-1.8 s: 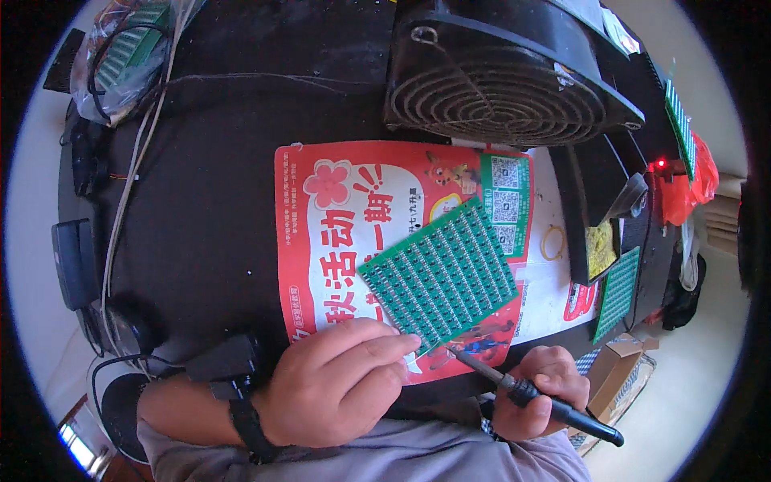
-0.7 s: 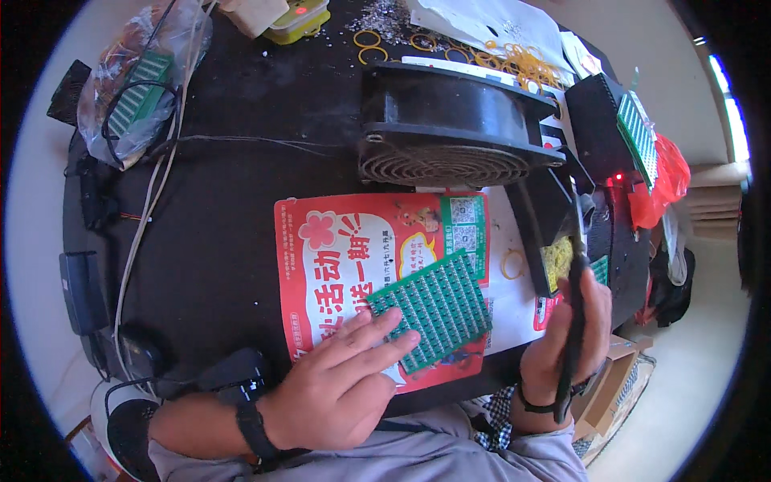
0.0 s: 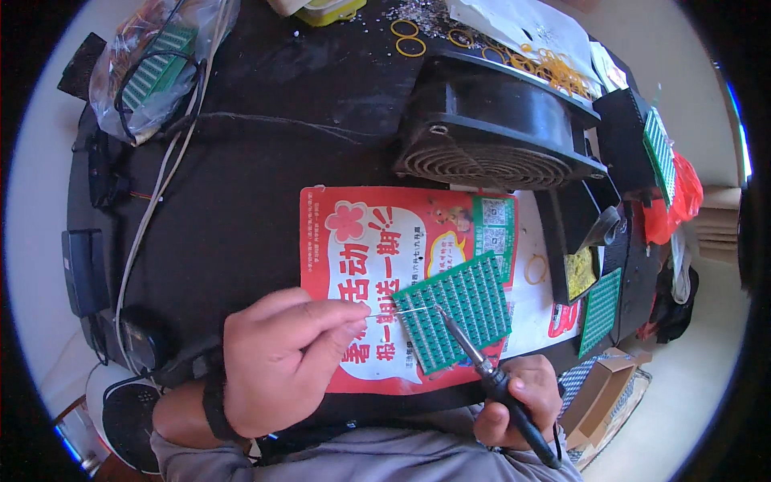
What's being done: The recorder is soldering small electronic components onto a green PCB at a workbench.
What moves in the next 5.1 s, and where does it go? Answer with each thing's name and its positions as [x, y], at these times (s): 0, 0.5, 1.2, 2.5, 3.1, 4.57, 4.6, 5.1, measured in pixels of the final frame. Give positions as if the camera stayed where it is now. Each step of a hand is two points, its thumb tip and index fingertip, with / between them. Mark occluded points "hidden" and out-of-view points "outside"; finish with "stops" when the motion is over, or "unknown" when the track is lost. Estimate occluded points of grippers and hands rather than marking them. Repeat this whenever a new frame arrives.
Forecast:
black-handled soldering iron: [498, 386] [494, 381] [470, 379] [474, 374] [473, 379] [474, 381] [474, 381] [488, 371]
thin silver solder wire: [399, 312] [384, 327] [384, 324] [405, 311] [408, 310] [404, 326] [404, 326] [407, 314]
left hand: [351, 324]/[355, 315] [356, 338]/[357, 331] [356, 335]/[360, 329] [368, 340]/[374, 333] [373, 340]/[382, 330] [369, 348]/[379, 336] [368, 349]/[376, 337] [367, 341]/[375, 331]
right hand: [487, 405]/[519, 374] [476, 402]/[510, 372] [453, 397]/[482, 370] [456, 393]/[487, 367] [458, 393]/[486, 376] [461, 396]/[489, 377] [461, 397]/[489, 376] [478, 400]/[507, 361]

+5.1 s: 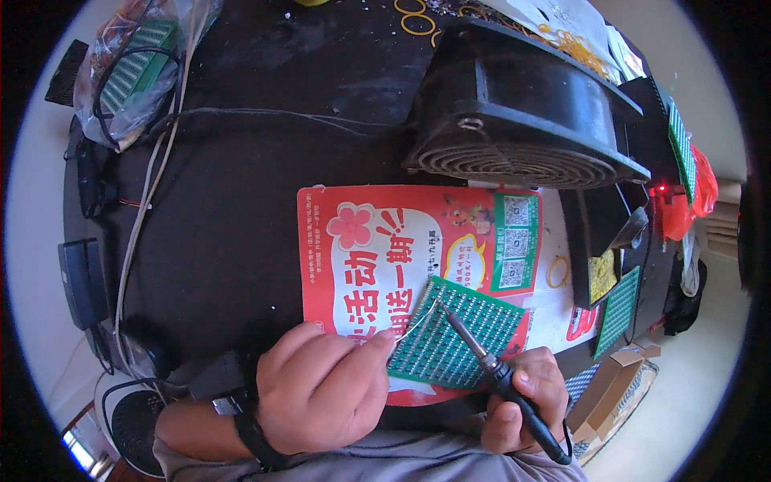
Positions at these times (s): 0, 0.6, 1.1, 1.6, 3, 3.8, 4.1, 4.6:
black-handled soldering iron: [502, 380] [499, 382] [503, 378] [499, 381] [495, 385] [495, 392] [493, 394] [490, 396]
thin silver solder wire: [417, 324] [408, 335] [411, 328] [411, 329] [408, 336] [409, 339] stops
left hand: [375, 353]/[383, 344] [366, 361]/[370, 358] [370, 355]/[378, 353] [368, 363]/[376, 348] [368, 359]/[379, 353] stops
right hand: [491, 407]/[522, 371] [490, 405]/[519, 375] [490, 402]/[520, 371] [491, 404]/[519, 371] [491, 408]/[516, 378] [490, 411]/[516, 383] [494, 417]/[514, 386] [492, 422]/[510, 391]

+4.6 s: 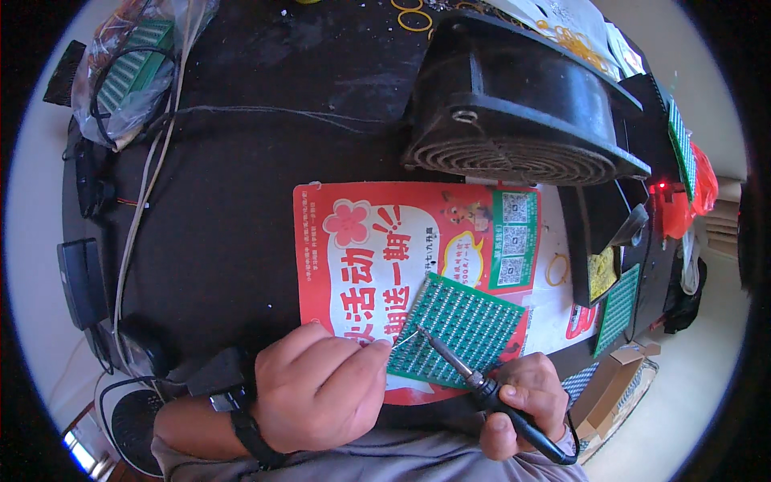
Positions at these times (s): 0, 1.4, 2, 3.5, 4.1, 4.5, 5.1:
black-handled soldering iron: [490, 395] [491, 401] [490, 404] [502, 411] [490, 412] stops
thin silver solder wire: [405, 341] [405, 345] [403, 353] [421, 360] [422, 362] [425, 362] [430, 363]
left hand: [372, 358]/[383, 351] [371, 364]/[385, 351] [374, 370]/[382, 352] [380, 376]/[389, 379] [382, 378]/[390, 382] [386, 376]/[394, 381] [395, 381]/[401, 384]
right hand: [491, 421]/[510, 390] [481, 426]/[503, 391] [481, 428]/[504, 393] [475, 428]/[518, 404] [472, 424]/[504, 406] [470, 426]/[496, 417] [467, 430]/[499, 423]

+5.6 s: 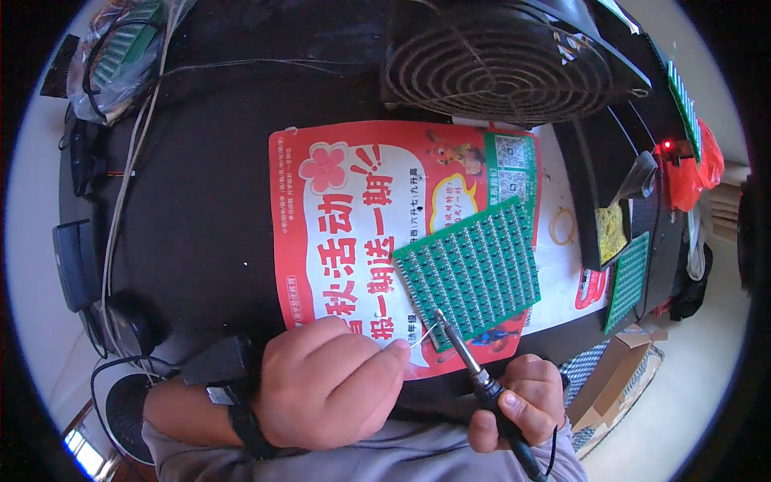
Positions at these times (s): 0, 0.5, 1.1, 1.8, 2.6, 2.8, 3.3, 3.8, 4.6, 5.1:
black-handled soldering iron: [490, 394] [493, 397] [492, 403] [496, 402] stops
thin silver solder wire: [424, 335] [426, 334] [428, 341] [425, 350] [431, 344] [433, 346] [435, 348] [438, 353] [416, 367] [432, 357]
left hand: [391, 353]/[397, 357] [390, 355]/[397, 350] [389, 356]/[405, 346] [394, 367]/[397, 376] [401, 365]/[402, 370] [400, 364]/[403, 371] [397, 369]/[404, 368] [406, 364]/[406, 361] [391, 373]/[397, 374] [391, 371]/[396, 375]

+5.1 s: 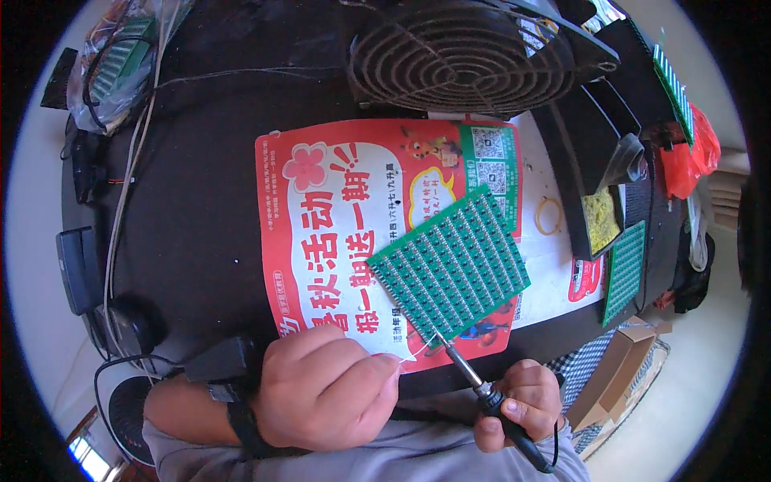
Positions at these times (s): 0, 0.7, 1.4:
left hand: [379, 366]/[383, 368] [386, 366]/[393, 364] [389, 364]/[397, 360]

